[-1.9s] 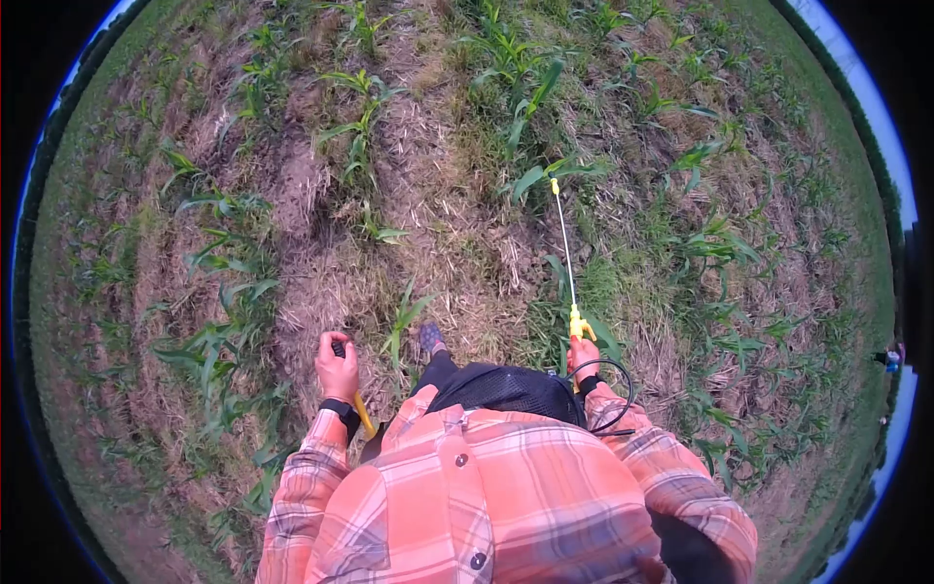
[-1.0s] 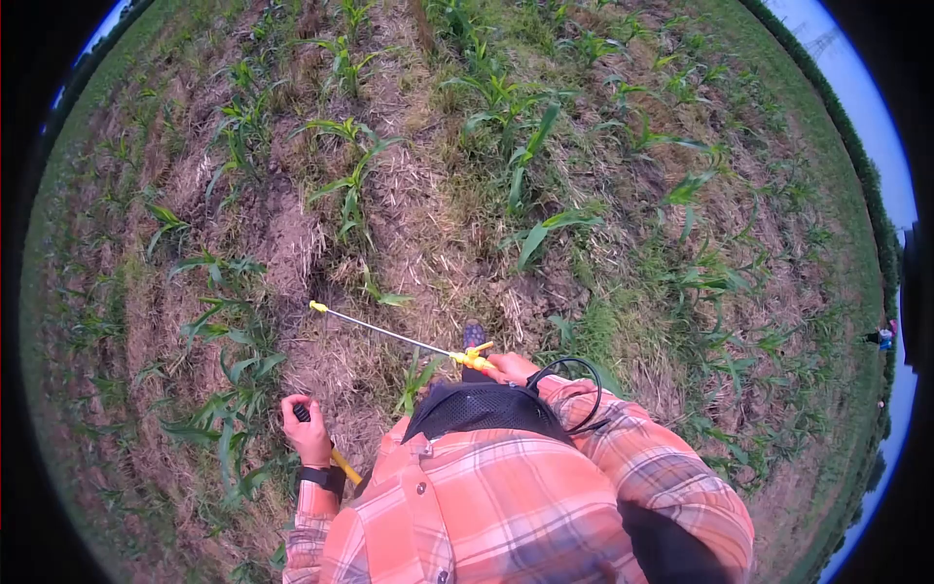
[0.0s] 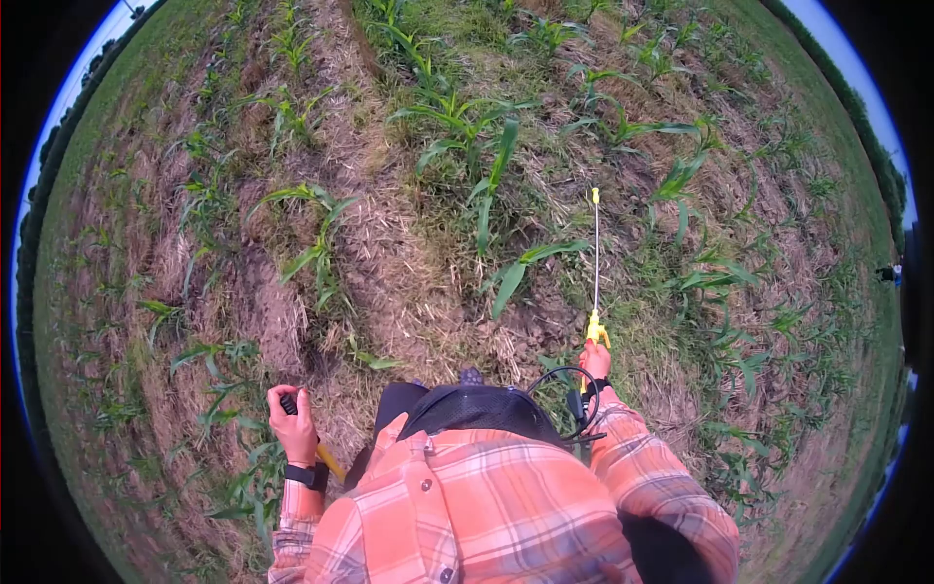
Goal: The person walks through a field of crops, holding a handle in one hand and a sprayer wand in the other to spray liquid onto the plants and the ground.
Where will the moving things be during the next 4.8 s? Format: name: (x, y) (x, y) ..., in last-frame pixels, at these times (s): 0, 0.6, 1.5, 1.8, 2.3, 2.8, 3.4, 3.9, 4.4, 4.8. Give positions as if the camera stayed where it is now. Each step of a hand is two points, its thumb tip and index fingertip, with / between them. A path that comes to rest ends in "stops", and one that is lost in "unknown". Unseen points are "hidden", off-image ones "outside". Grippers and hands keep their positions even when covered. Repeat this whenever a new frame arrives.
yellow and metal sprayer wand: (597, 285) (486, 236) (319, 232) (385, 169) (480, 112) (463, 97) (320, 118) (311, 98) (413, 49) (460, 34)
yellow pump lever with black grip: (321, 448) (257, 400) (219, 330) (222, 284) (234, 225) (224, 181) (205, 178) (213, 139) (242, 94) (247, 78)
left hand: (300, 392)/(294, 393) (244, 352)/(237, 350) (208, 289)/(203, 291) (212, 244)/(207, 244) (229, 189)/(224, 188) (227, 153)/(223, 152) (207, 157)/(203, 157) (211, 121)/(208, 122) (244, 78)/(241, 77) (249, 66)/(246, 65)
right hand: (589, 338)/(586, 348) (497, 294)/(498, 306) (377, 245)/(385, 246) (422, 203)/(433, 206) (489, 152)/(489, 161) (463, 132)/(464, 145) (355, 130)/(363, 135) (349, 103)/(357, 108) (420, 74)/(424, 83) (450, 57)/(448, 65)

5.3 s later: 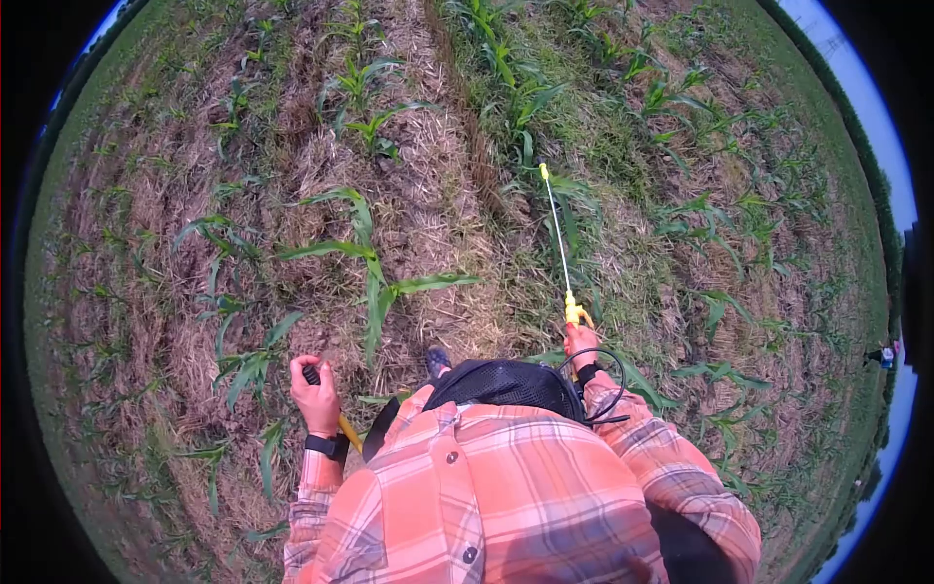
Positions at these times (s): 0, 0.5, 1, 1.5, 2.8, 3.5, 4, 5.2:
yellow and metal sprayer wand: (563, 266) (413, 265) (470, 199) (597, 183) (406, 106) (476, 65) (569, 60) (388, 32)
yellow pump lever with black grip: (343, 422) (323, 396) (337, 303) (373, 232) (298, 140) (340, 71) (370, 40) (324, 25)
left hand: (322, 364)/(315, 363) (304, 342)/(298, 342) (318, 245)/(312, 244) (362, 177)/(357, 175) (297, 114)/(292, 112) (339, 51)/(334, 49) (368, 24)/(364, 23) (319, 17)/(316, 15)
right hand: (569, 322)/(567, 333) (492, 316)/(498, 313) (525, 253)/(529, 256) (598, 230)/(594, 242) (461, 130)/(467, 136) (505, 101)/(509, 107) (566, 84)/(563, 92) (436, 35)/(440, 41)

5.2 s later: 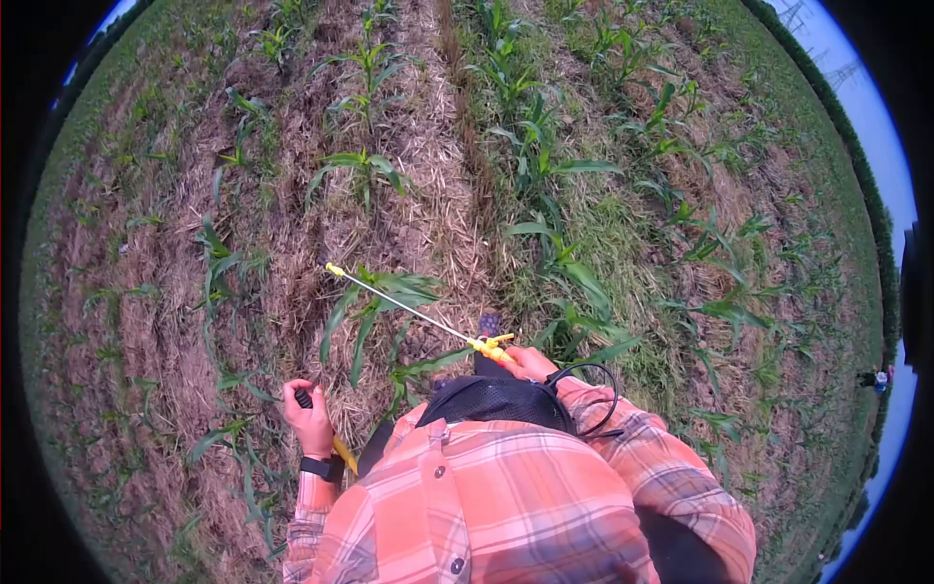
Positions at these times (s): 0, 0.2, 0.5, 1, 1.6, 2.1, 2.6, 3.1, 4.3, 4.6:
yellow and metal sprayer wand: (423, 317) (436, 295) (498, 230) (613, 207) (586, 172) (434, 135) (427, 113) (534, 76) (414, 38) (383, 41)
yellow pump lever with black grip: (337, 444) (340, 425) (357, 370) (392, 296) (340, 213) (308, 183) (318, 138) (367, 74) (317, 43) (316, 33)
left hand: (314, 387)/(308, 387) (317, 367)/(310, 368) (338, 304)/(331, 304) (379, 233)/(373, 230) (335, 167)/(329, 165) (303, 149)/(299, 147) (311, 109)/(306, 107) (363, 53)/(360, 50) (318, 31)/(315, 30) (317, 24)/(313, 22)
right hand: (501, 363)/(505, 359) (506, 341)/(509, 339) (542, 293)/(546, 296) (611, 251)/(607, 262) (584, 213)/(582, 225) (479, 174)/(484, 181) (476, 142)/(481, 148) (544, 109)/(543, 117) (446, 55)/(450, 61) (426, 48)/(431, 54)

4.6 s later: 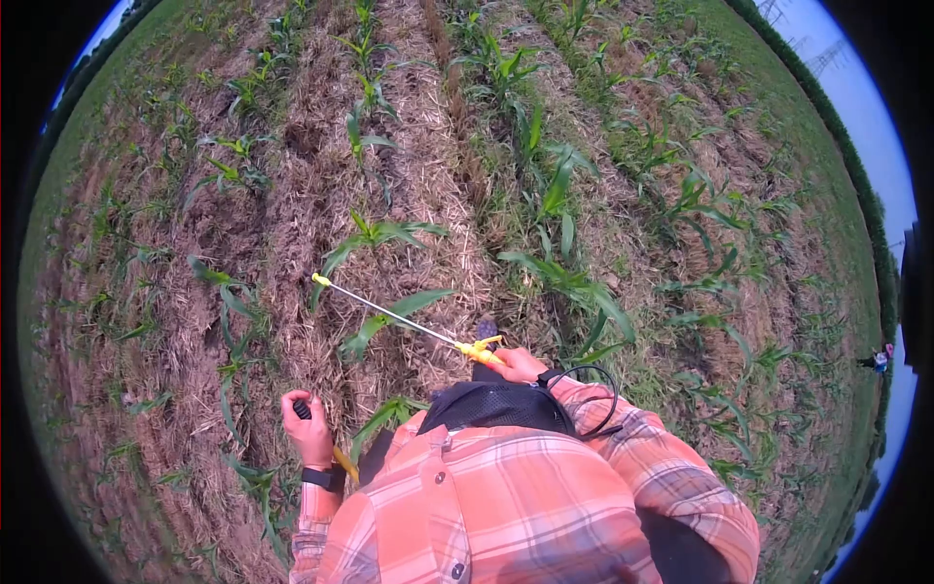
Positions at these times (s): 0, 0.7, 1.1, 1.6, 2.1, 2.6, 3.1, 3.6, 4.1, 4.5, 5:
yellow and metal sprayer wand: (413, 324) (559, 205) (636, 214) (572, 168) (414, 141) (439, 106) (550, 87) (573, 85) (463, 44) (387, 47) (407, 38)
yellow pump lever with black grip: (336, 453) (388, 308) (399, 263) (353, 202) (318, 205) (337, 143) (377, 86) (371, 64) (335, 43) (328, 46) (337, 28)
left hand: (314, 398)/(307, 398) (374, 251)/(368, 247) (387, 208)/(382, 203) (348, 163)/(344, 159) (311, 173)/(306, 169) (327, 117)/(322, 116) (369, 67)/(364, 64) (370, 50)/(365, 47) (336, 34)/(332, 33) (327, 37)/(324, 35) (332, 20)/(329, 18)
right hand: (490, 366)/(495, 362) (576, 262)/(575, 270) (625, 247)/(620, 254) (569, 209)/(568, 217) (467, 175)/(472, 182) (481, 136)/(484, 145) (554, 117)/(552, 125) (565, 107)/(562, 114) (477, 69)/(478, 75) (433, 54)/(437, 59) (442, 49)/(446, 55)

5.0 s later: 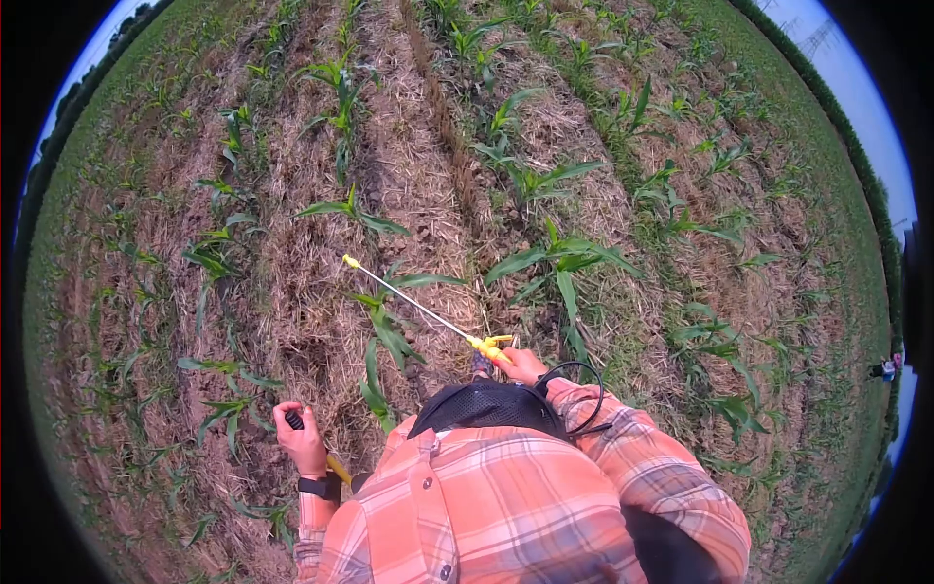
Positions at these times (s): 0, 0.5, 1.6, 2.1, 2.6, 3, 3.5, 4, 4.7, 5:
yellow and metal sprayer wand: (429, 312) (576, 233) (440, 167) (369, 182) (469, 116) (563, 109) (512, 81) (387, 62) (408, 39) (475, 23)
yellow pump lever with black grip: (330, 460) (357, 372) (291, 259) (282, 234) (311, 159) (337, 106) (317, 91) (295, 90) (317, 52) (334, 32)
left hand: (302, 408)/(297, 409) (342, 310)/(334, 309) (290, 218)/(285, 217) (281, 198)/(275, 198) (311, 132)/(307, 129) (337, 87)/(332, 84) (318, 75)/(313, 74) (295, 79)/(291, 77) (312, 44)/(309, 42) (331, 24)/(328, 22)
right hand: (495, 364)/(499, 361) (581, 287)/(580, 298) (474, 219)/(479, 225) (429, 203)/(436, 207) (490, 157)/(491, 165) (558, 135)/(552, 143) (509, 107)/(506, 114) (417, 82)/(420, 90) (433, 56)/(436, 63) (480, 42)/(479, 47)

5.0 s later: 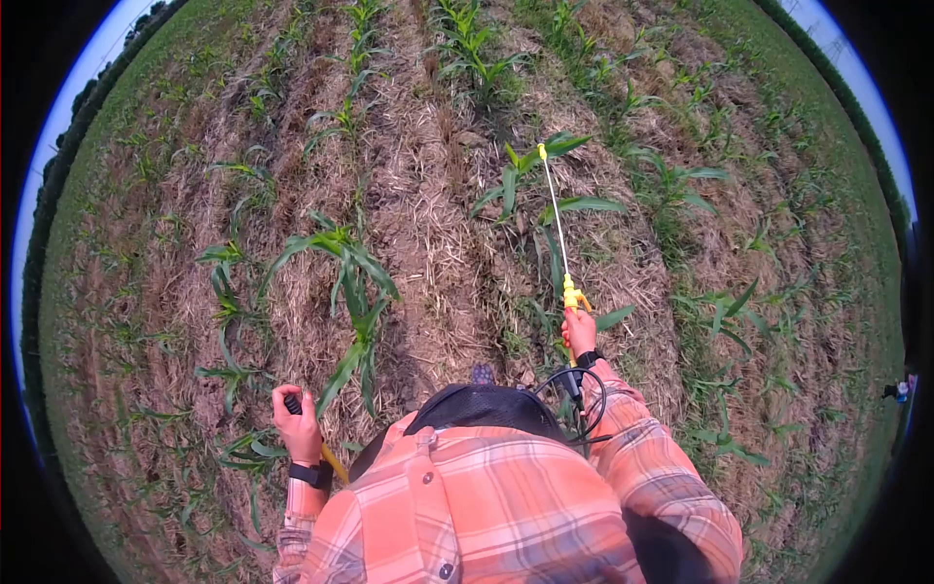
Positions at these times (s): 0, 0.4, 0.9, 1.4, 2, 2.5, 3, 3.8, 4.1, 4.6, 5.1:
yellow and metal sprayer wand: (562, 245) (634, 260) (499, 191) (345, 215) (360, 175) (495, 115) (564, 113) (364, 76) (340, 82) (427, 38) (525, 31)
yellow pump lever with black grip: (325, 451) (319, 415) (264, 340) (250, 317) (249, 257) (285, 172) (293, 139) (262, 115) (266, 107) (307, 52) (326, 32)
left hand: (305, 395)/(298, 394) (304, 360)/(296, 357) (258, 293)/(252, 292) (247, 275)/(243, 273) (247, 221)/(241, 220) (288, 143)/(283, 142) (295, 115)/(290, 113) (265, 100)/(261, 99) (267, 94)/(263, 92) (306, 42)/(303, 41) (328, 24)/(325, 23)
right hand: (568, 308)/(566, 318) (619, 303)/(613, 310) (503, 247)/(501, 260) (400, 256)/(407, 256) (408, 208)/(415, 211) (502, 157)/(502, 165) (550, 138)/(545, 145) (392, 94)/(398, 100) (379, 88)/(385, 94) (444, 58)/(446, 65) (515, 48)/(512, 54)

